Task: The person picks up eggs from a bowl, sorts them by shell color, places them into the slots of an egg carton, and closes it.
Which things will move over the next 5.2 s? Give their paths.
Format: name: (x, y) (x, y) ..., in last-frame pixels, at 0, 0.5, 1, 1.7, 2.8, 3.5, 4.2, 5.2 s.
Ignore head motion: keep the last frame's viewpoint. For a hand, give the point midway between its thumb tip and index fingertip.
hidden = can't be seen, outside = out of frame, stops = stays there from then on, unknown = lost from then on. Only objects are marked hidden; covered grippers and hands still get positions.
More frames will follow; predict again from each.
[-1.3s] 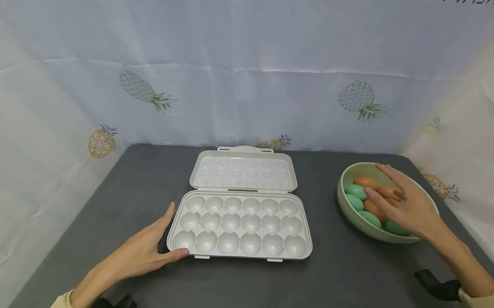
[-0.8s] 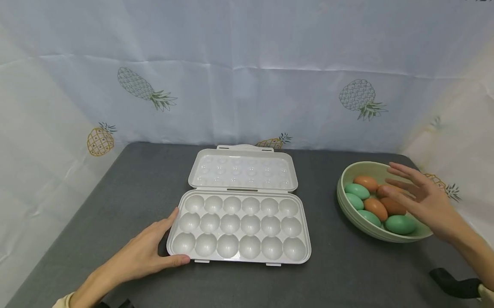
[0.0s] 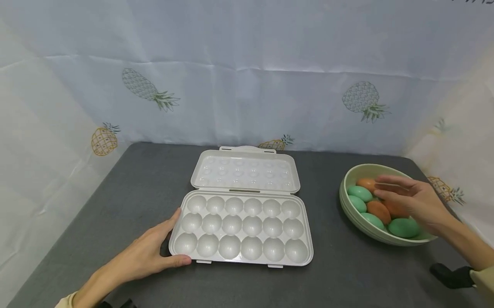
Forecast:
mint green egg: (360, 193) (360, 193) (360, 193) (360, 193) (357, 194) (357, 192) (360, 179) (305, 157)
right hand: (382, 189) (371, 189) (365, 191) (363, 193) (356, 194) (356, 192) (364, 177) (305, 152)

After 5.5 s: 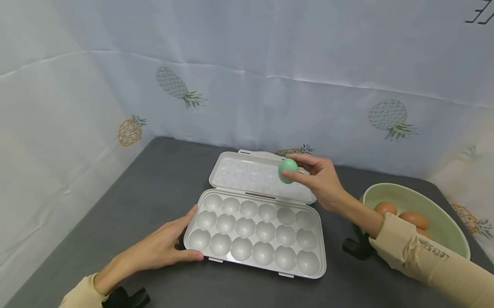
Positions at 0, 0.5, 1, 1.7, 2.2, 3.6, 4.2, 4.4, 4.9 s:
mint green egg: (288, 170) (251, 175) (232, 186) (215, 198) stops
right hand: (287, 168) (249, 173) (228, 185) (209, 198) (207, 199) (207, 201) (220, 192) (233, 186) (307, 161)

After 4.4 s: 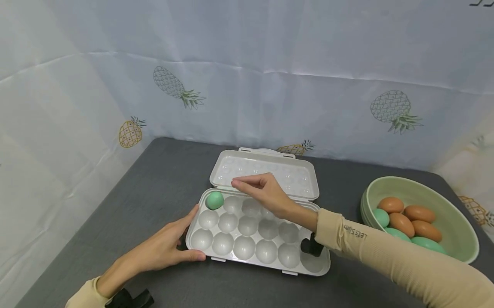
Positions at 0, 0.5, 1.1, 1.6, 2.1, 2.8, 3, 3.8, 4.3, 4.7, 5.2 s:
mint green egg: (381, 217) (381, 217) (381, 217) (381, 217) (381, 217) (381, 217) (381, 217) (381, 217) (380, 213) (379, 210) (381, 203)
right hand: (233, 185) (309, 157) (400, 170) (411, 189) (397, 207) (383, 212) (380, 213) (378, 221) (377, 215) (377, 213) (382, 202)

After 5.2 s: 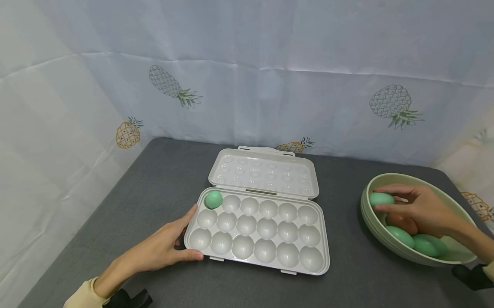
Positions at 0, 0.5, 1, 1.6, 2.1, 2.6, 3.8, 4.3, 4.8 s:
mint green egg: (381, 201) (381, 181) (368, 170) (311, 175) (278, 179) (263, 188) (236, 202) (232, 203) (231, 203)
right hand: (382, 200) (385, 178) (369, 164) (310, 172) (276, 179) (261, 189) (232, 202) (227, 203) (227, 205)

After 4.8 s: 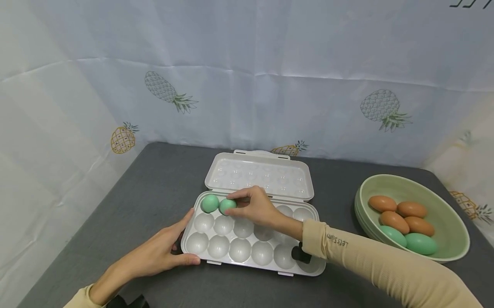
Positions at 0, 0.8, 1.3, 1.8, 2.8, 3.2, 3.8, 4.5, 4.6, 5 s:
mint green egg: (394, 236) (394, 236) (394, 236) (394, 236) (394, 236) (394, 236) (393, 232) (376, 216) (375, 214) (373, 211)
right hand: (224, 208) (234, 199) (262, 185) (321, 180) (401, 216) (397, 223) (390, 234) (372, 217) (372, 214) (370, 211)

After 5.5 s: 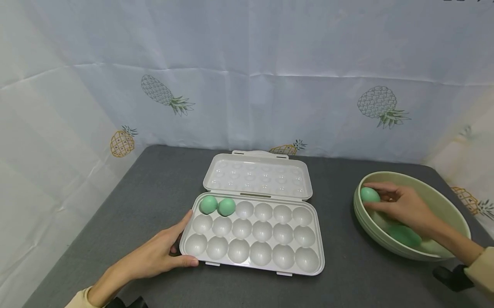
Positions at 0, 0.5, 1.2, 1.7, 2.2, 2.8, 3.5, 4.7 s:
mint green egg: (370, 197) (366, 177) (325, 182) (305, 181) (287, 185) (263, 197) (250, 204) (244, 209)
right hand: (368, 196) (367, 178) (324, 181) (304, 180) (285, 185) (259, 197) (245, 205) (241, 212)

